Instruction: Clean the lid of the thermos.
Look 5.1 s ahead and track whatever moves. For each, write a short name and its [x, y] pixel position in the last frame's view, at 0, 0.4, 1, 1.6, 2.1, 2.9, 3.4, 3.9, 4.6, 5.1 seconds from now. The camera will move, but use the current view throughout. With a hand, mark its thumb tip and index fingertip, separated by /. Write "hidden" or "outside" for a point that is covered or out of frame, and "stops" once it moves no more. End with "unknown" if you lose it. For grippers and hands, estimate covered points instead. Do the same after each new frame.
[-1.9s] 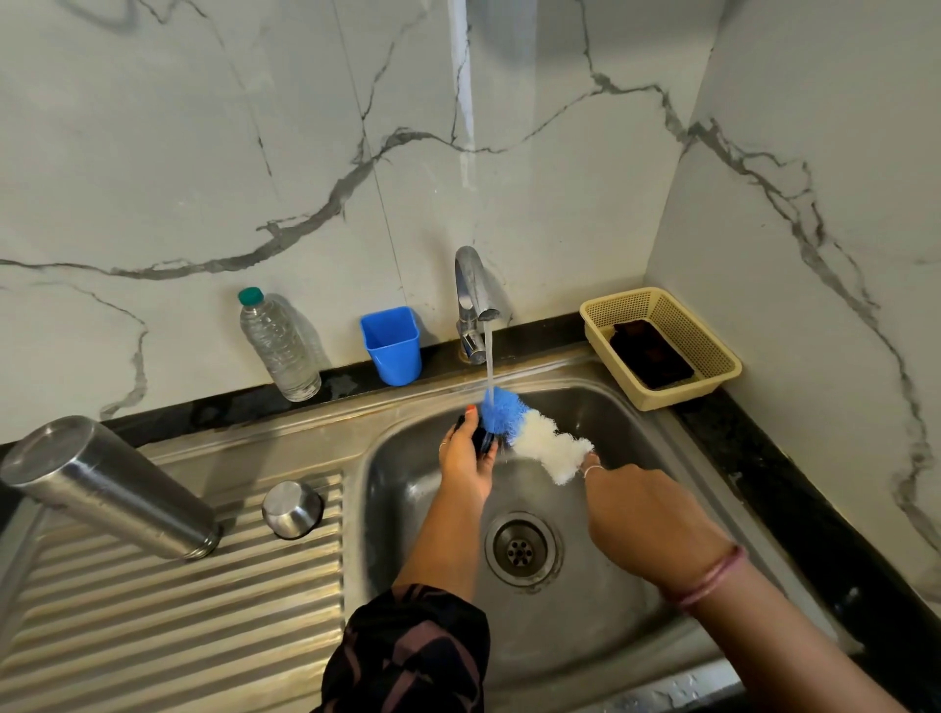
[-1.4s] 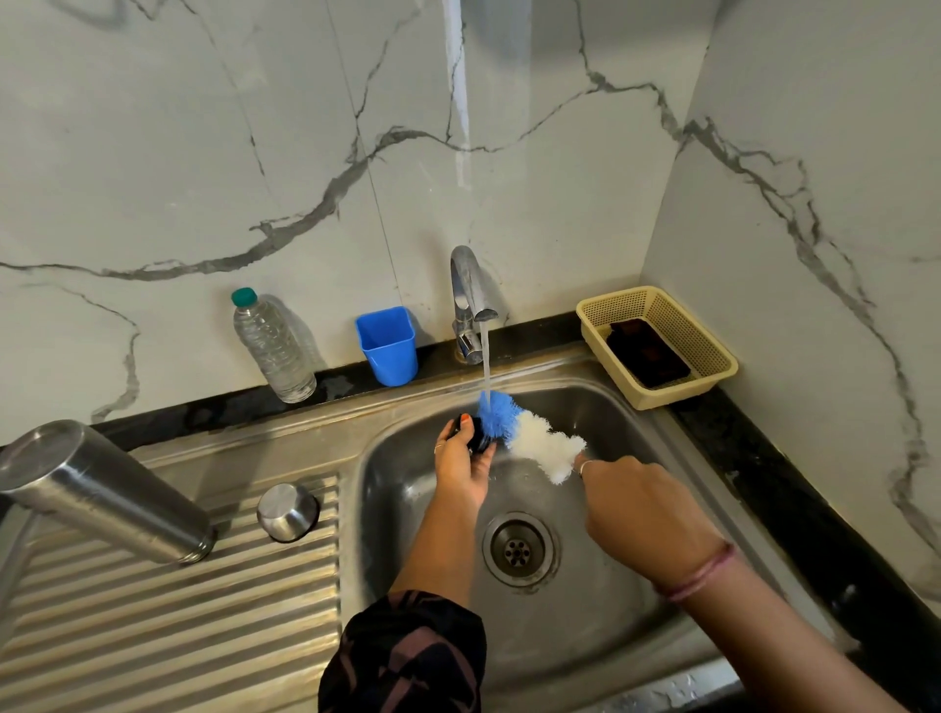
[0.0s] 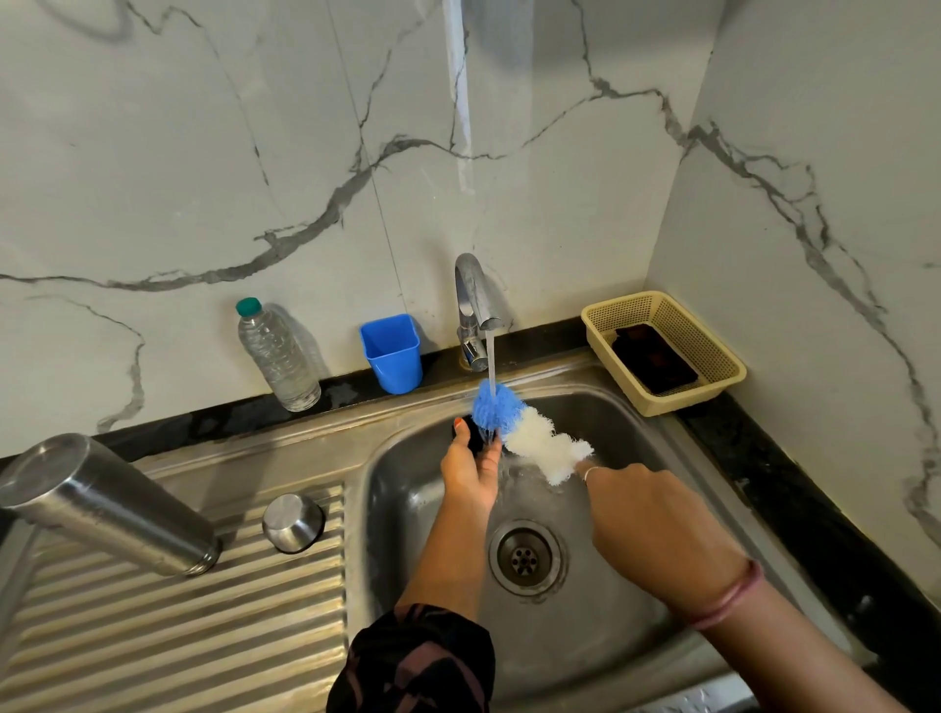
black thermos stopper lid: [476, 435] [478, 440] [484, 445] [494, 453] [496, 447] [489, 443] stops
blue and white bottle brush: [538, 440] [543, 439] [539, 449] [539, 449] [541, 445] [552, 434] [554, 452] [540, 455] stops
left hand: [472, 424]/[480, 425] [471, 423]/[481, 429] [482, 424]/[487, 430] [496, 428]/[494, 440] [502, 422]/[495, 434] [483, 430]/[490, 435] [476, 431]/[487, 436] [482, 432]/[492, 434] [478, 438]/[486, 434] [478, 426]/[493, 427]
right hand: [600, 479]/[574, 458] [606, 483]/[583, 470] [602, 516]/[573, 482] [601, 511]/[575, 476] [585, 491]/[575, 472] [613, 495]/[595, 480] [608, 512]/[594, 504] [603, 515]/[587, 488] [607, 510]/[593, 480] [601, 511]/[586, 486]

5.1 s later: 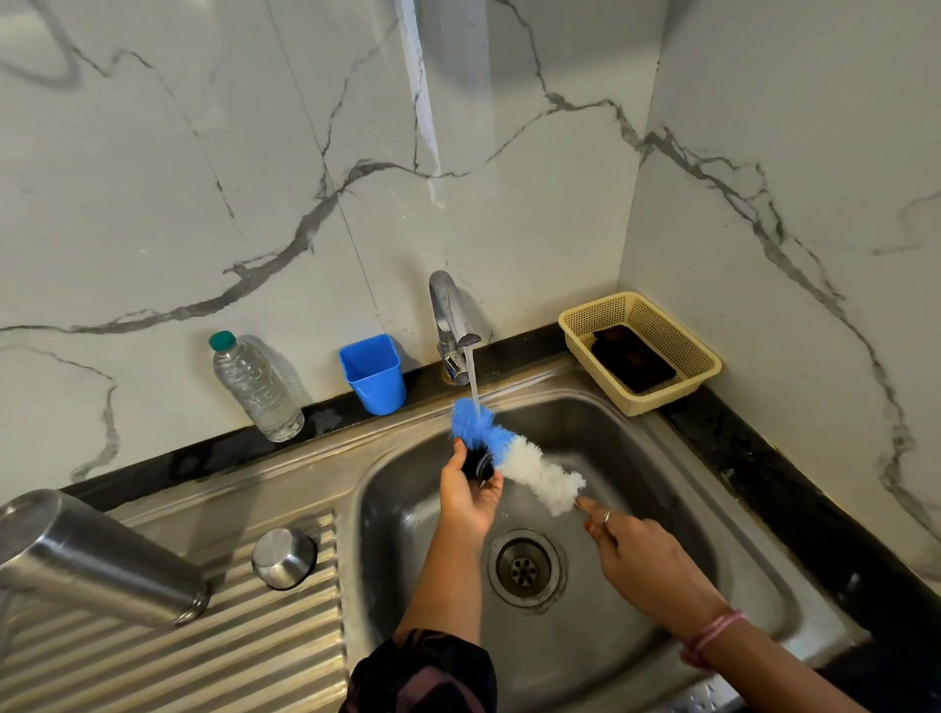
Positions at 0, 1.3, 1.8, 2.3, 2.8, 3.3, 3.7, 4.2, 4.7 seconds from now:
blue and white bottle brush: [526, 465] [520, 461] [531, 461] [524, 465] [527, 463] [533, 459] [532, 458] [545, 453] [539, 451]
left hand: [465, 441]/[480, 440] [464, 438]/[475, 438] [460, 438]/[472, 441] [464, 442]/[477, 442] [458, 437]/[473, 437] [462, 436]/[475, 439] [466, 440]/[476, 442] [497, 467]/[481, 457] [498, 469]/[480, 456]
right hand: [592, 517]/[576, 492] [582, 519]/[570, 515] [583, 517]/[573, 532] [579, 523]/[565, 528] [581, 523]/[575, 545] [583, 521]/[579, 542] [594, 513]/[582, 517] [616, 468]/[602, 472] [608, 457]/[603, 467]

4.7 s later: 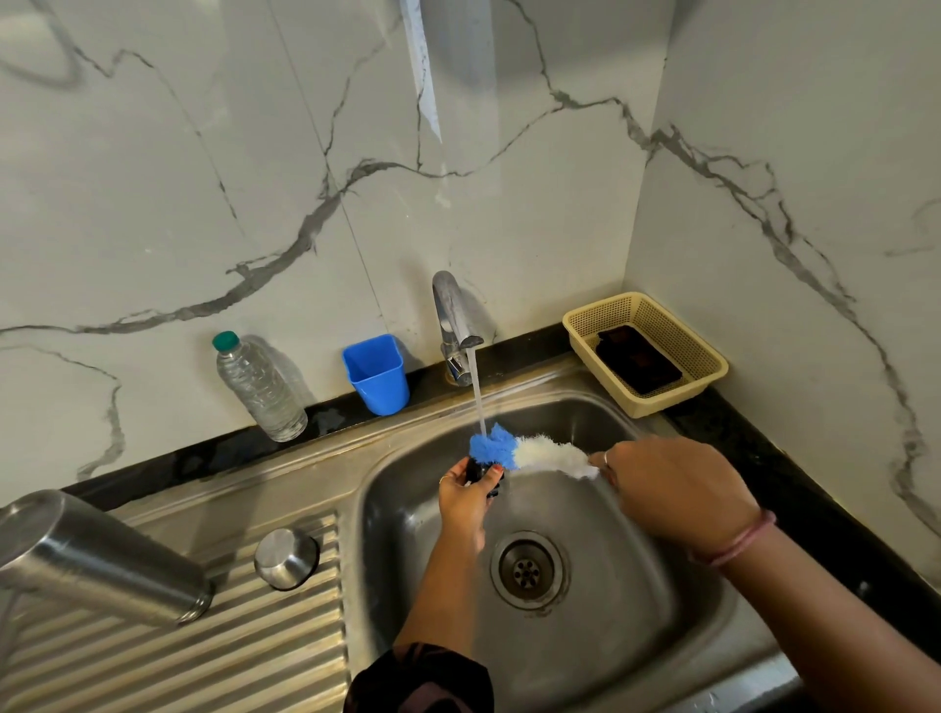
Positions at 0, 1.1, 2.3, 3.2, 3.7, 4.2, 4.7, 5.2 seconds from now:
black thermos stopper lid: [484, 475] [486, 469] [475, 466] stops
blue and white bottle brush: [543, 454] [533, 446] [538, 447] [552, 447] [542, 474] [533, 471] [531, 457] [532, 465]
left hand: [502, 471]/[483, 457] [514, 473]/[498, 460] [503, 470]/[481, 459] [495, 456]/[484, 455] [485, 452]/[468, 464] [475, 440]/[482, 452] [480, 446]/[484, 451] [481, 445]/[486, 453]
right hand: [612, 461]/[607, 471] [594, 459]/[561, 428] [620, 456]/[572, 418] [610, 467]/[589, 443] [587, 508]/[577, 492] [579, 507]/[563, 476] [574, 494]/[565, 472] [574, 499]/[561, 474]

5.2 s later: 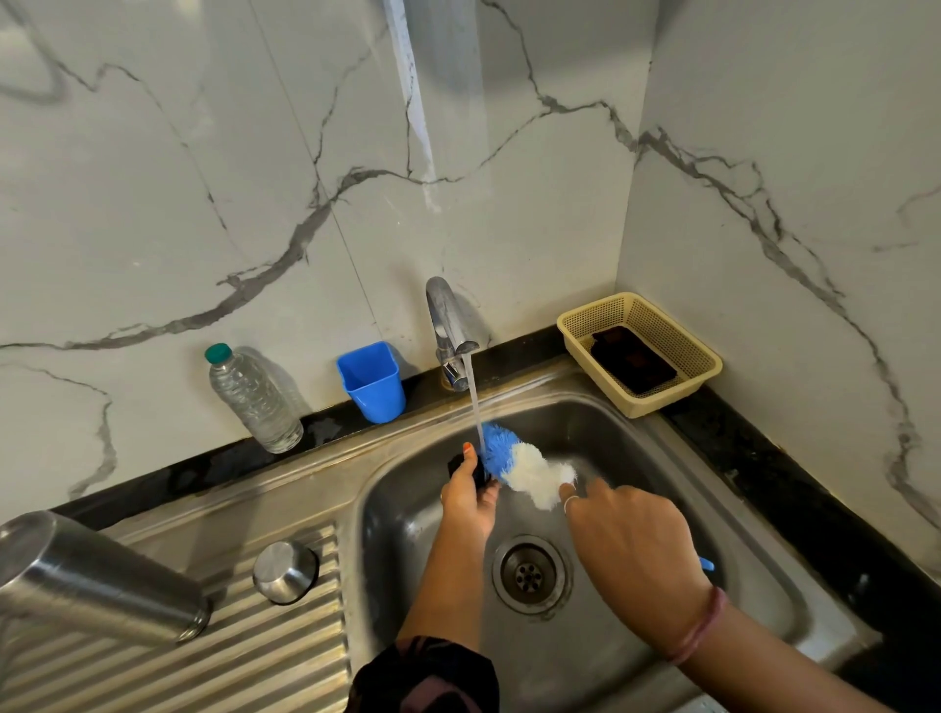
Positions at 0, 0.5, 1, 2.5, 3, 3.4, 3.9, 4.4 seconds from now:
black thermos stopper lid: [468, 469] [473, 462] [482, 453] [469, 443] [486, 502] [478, 534] [431, 581] [296, 640]
blue and white bottle brush: [531, 469] [555, 461] [560, 458] [559, 460] [562, 490] [552, 496] [485, 530] [445, 552]
left hand: [479, 450]/[484, 458] [500, 463]/[472, 456] [507, 469]/[480, 440] [489, 451]/[430, 415] [504, 520]/[438, 486] [499, 560]/[436, 506] [459, 600]/[400, 536] [323, 669]/[289, 600]
right hand: [574, 502]/[561, 477] [603, 486]/[598, 486] [618, 487]/[609, 481] [631, 489]/[606, 461] [633, 516]/[614, 492] [628, 529]/[608, 501] [563, 581]/[546, 553] [515, 622]/[504, 595]

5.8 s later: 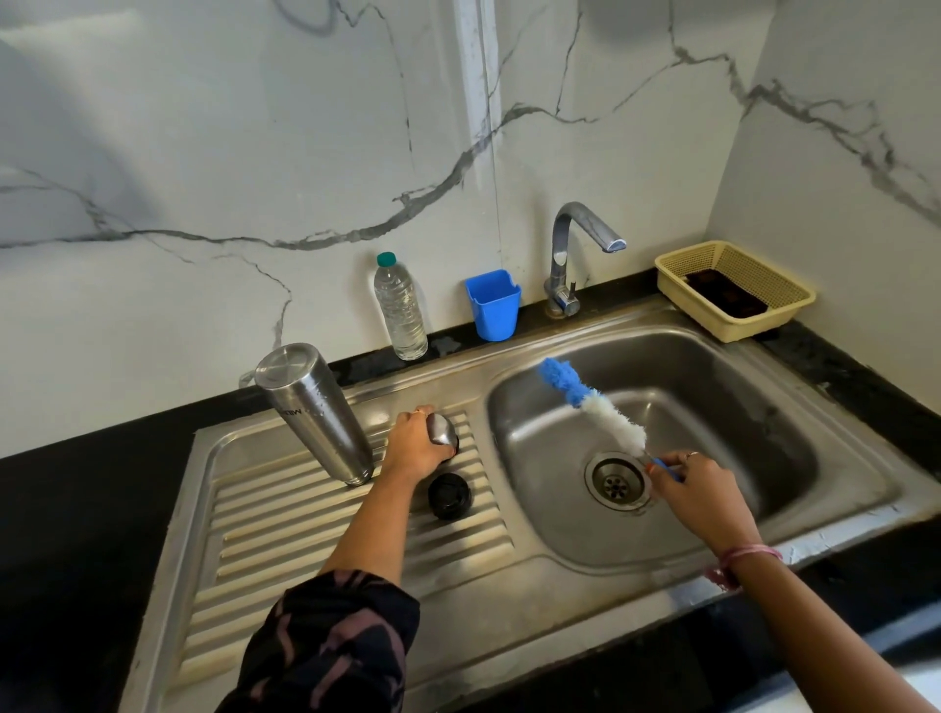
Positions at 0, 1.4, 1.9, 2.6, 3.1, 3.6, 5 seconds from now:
blue and white bottle brush: [603, 412] [701, 343] [689, 333] [680, 336] [680, 338] [677, 349] [670, 336]
steel thermos cup cap: [441, 431] [593, 328] [593, 309] [588, 316] [586, 315] [587, 331] [598, 359]
left hand: [454, 451]/[431, 408] [609, 328]/[588, 295] [607, 311]/[583, 281] [599, 317]/[577, 287] [596, 318]/[571, 291] [603, 339]/[568, 307] [590, 340]/[596, 359]
right hand: [656, 467]/[652, 471] [761, 389]/[753, 394] [744, 377]/[739, 382] [732, 378]/[727, 383] [730, 379]/[727, 386] [736, 391]/[731, 395] [768, 331]/[764, 309]

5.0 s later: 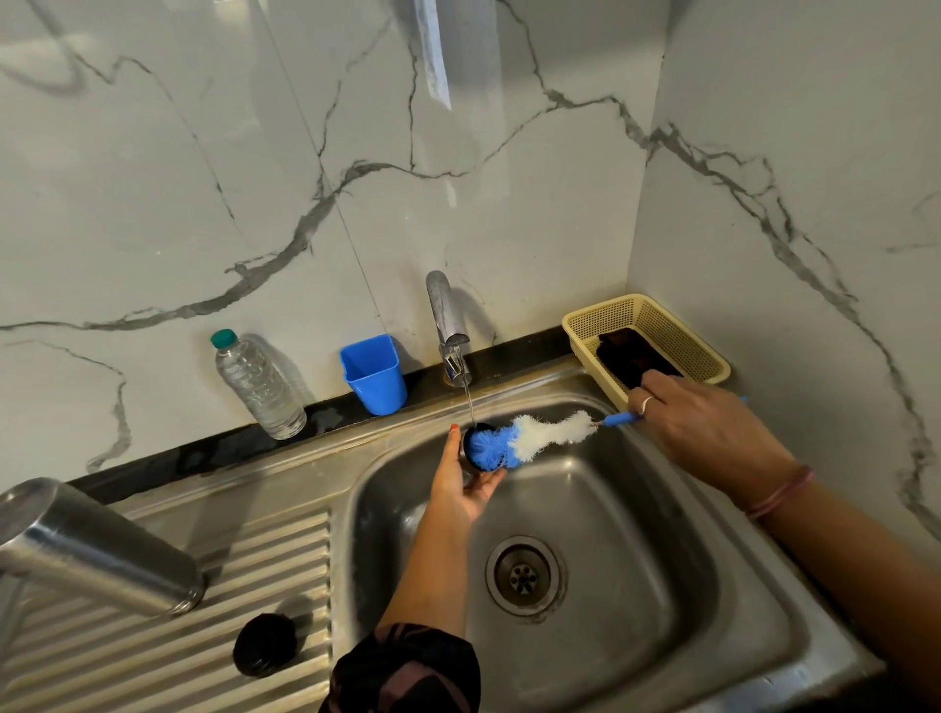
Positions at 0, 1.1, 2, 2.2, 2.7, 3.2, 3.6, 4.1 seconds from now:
right hand: [652, 433]/[643, 409] [642, 399]/[627, 386] [633, 419]/[642, 404] [626, 425]/[632, 406] [649, 429]/[626, 404] [617, 441]/[624, 433] [612, 430]/[628, 425] [647, 422]/[631, 405]

